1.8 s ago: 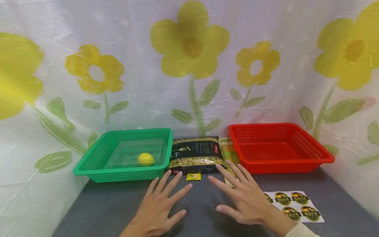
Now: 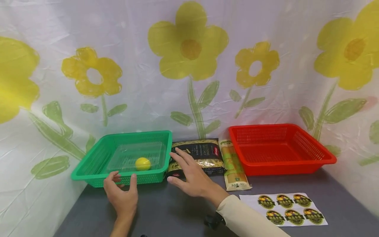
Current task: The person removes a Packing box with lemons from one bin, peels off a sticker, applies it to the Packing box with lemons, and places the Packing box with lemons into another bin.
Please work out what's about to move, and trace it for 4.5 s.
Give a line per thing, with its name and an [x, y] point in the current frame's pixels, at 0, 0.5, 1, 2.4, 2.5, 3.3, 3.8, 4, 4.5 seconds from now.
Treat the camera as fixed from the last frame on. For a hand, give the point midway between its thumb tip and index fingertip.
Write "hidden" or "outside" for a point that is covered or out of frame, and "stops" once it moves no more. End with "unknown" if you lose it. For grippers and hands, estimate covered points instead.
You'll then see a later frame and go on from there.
clear plastic box with a lemon: [135, 157] [135, 157] [135, 157] [130, 157] [129, 157] [126, 152] [134, 144] [139, 144] [157, 144]
left hand: [123, 171] [106, 175] [101, 174] stops
right hand: [165, 164] [155, 155] [152, 143] [146, 149] [146, 150] [149, 140] [156, 133] [162, 133] [181, 134]

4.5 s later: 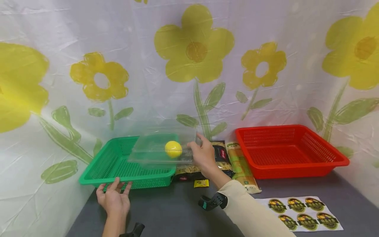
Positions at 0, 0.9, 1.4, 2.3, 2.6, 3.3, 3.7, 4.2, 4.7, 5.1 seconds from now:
clear plastic box with a lemon: [164, 147] [193, 170] [207, 187] [208, 202] stops
left hand: [109, 177] [109, 177] [109, 177] [113, 177] [118, 177] [161, 181] [174, 185] stops
right hand: [188, 136] [219, 160] [232, 177] [231, 189] [234, 187] [258, 192] [263, 199] [264, 201] [264, 202] [267, 198]

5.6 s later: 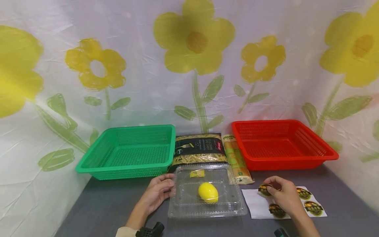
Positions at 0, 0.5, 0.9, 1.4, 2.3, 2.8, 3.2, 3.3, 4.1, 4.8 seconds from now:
round black and yellow sticker: [265, 190] [250, 171] [228, 166] [208, 176] [207, 182] stops
right hand: [259, 183] [245, 166] [224, 161] [205, 170] [201, 175] [202, 175] [201, 176] [201, 176] [215, 162] [274, 147]

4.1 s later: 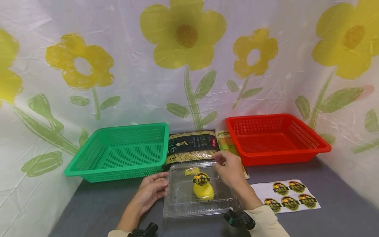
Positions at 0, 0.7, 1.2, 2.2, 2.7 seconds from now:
clear plastic box with a lemon: [200, 190] [200, 190] [202, 190] [223, 145] [247, 126]
round black and yellow sticker: [201, 179] [201, 179] [201, 180] [220, 136] [243, 113]
left hand: [165, 176] [166, 180] [168, 182] [185, 142] [218, 127]
right hand: [210, 160] [268, 143] [288, 153] stops

